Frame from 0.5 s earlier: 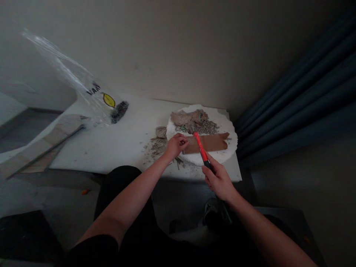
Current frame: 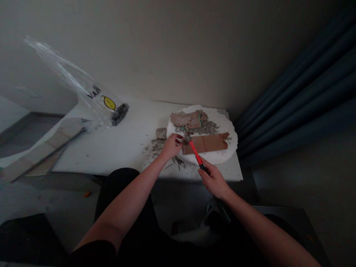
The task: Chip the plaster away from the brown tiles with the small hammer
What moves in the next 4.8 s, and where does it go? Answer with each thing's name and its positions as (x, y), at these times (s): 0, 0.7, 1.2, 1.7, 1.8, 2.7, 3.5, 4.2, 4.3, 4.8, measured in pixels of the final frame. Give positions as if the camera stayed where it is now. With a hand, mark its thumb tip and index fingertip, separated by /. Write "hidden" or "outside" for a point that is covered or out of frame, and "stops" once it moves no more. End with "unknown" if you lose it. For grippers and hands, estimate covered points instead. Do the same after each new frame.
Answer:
small hammer with red and black handle: (201, 163) (200, 166) (213, 160) (214, 159) (214, 159) (214, 158) (214, 159) (214, 159) (214, 159) (207, 159)
left hand: (181, 144)/(183, 139) (165, 151)/(164, 151) (170, 165)/(171, 164) (166, 158)/(167, 156) (172, 149)/(173, 148) (190, 140)/(191, 140) (189, 141)/(189, 141) (190, 142)/(191, 142) (190, 142)/(191, 143) (189, 143)/(188, 132)
right hand: (200, 170)/(197, 155) (198, 172)/(197, 158) (209, 165)/(210, 152) (211, 164)/(210, 152) (210, 164)/(210, 152) (212, 164)/(211, 152) (212, 164)/(211, 152) (212, 163)/(212, 152) (211, 163)/(211, 152) (206, 165)/(204, 150)

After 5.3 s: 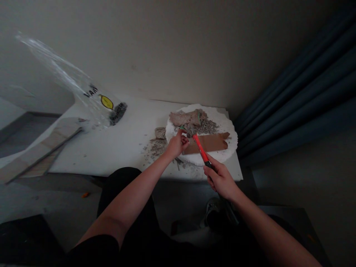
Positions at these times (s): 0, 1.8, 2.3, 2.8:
left hand: (189, 144)/(187, 134) (169, 160)/(167, 160) unknown

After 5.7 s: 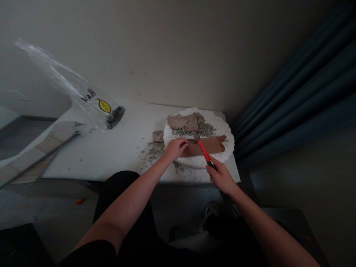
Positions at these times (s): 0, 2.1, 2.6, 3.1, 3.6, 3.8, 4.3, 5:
small hammer with red and black handle: (209, 161) (203, 163) (201, 167) (205, 163) (214, 159) stops
left hand: (188, 145)/(188, 146) (182, 145)/(183, 140) (168, 146)/(170, 140) (163, 158)/(163, 158) (165, 156)/(166, 156) (162, 153)/(161, 150) (189, 151)/(190, 152) (187, 145)/(188, 145)
right hand: (206, 167)/(204, 155) (201, 171)/(198, 156) (200, 174)/(197, 159) (202, 170)/(202, 156) (211, 164)/(210, 153) stops

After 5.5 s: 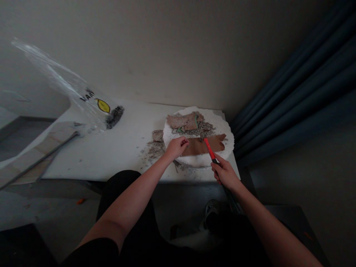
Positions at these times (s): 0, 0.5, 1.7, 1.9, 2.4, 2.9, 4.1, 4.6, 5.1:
small hammer with red and black handle: (214, 159) (206, 161) (206, 163) (204, 163) (205, 161) (204, 165) (209, 162) stops
left hand: (188, 144)/(189, 144) (189, 145)/(189, 146) (188, 145)/(188, 147) (189, 146)/(188, 147) (183, 143)/(186, 141) (170, 139)/(174, 133) (162, 150)/(163, 152) (160, 146)/(160, 143) (188, 142)/(188, 142)
right hand: (211, 163)/(210, 153) (205, 167)/(204, 153) (203, 170)/(201, 155) (202, 170)/(200, 156) (202, 170)/(200, 156) (203, 172)/(200, 158) (207, 169)/(205, 157) stops

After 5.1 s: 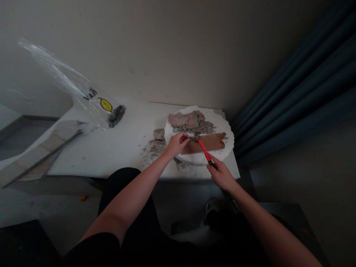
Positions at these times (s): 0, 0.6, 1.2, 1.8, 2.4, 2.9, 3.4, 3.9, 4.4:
left hand: (189, 140)/(189, 139) (190, 141)/(190, 143) (191, 141)/(190, 143) (192, 142)/(190, 144) (192, 143)/(190, 145) (180, 139)/(183, 135) (168, 142)/(169, 136) (171, 159)/(170, 159) (177, 170)/(177, 173)

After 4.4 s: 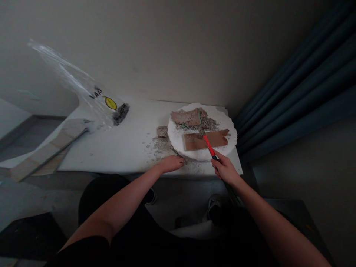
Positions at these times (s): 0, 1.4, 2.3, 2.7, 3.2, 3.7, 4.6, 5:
small hammer with red and black handle: (214, 156) (215, 155) (215, 153) (213, 154) (214, 154) (212, 156) (217, 154) (220, 151)
left hand: (180, 166)/(180, 169) (195, 138)/(195, 138) (195, 140)/(194, 133) (195, 140)/(192, 131) (195, 141)/(192, 132) (193, 140)/(192, 131) (168, 146)/(166, 144) (174, 158)/(175, 155)
right hand: (211, 160)/(210, 149) (212, 160)/(210, 149) (212, 159)/(210, 145) (211, 159)/(210, 146) (211, 160)/(207, 146) (210, 160)/(207, 147) (213, 158)/(212, 146) (216, 156)/(216, 145)

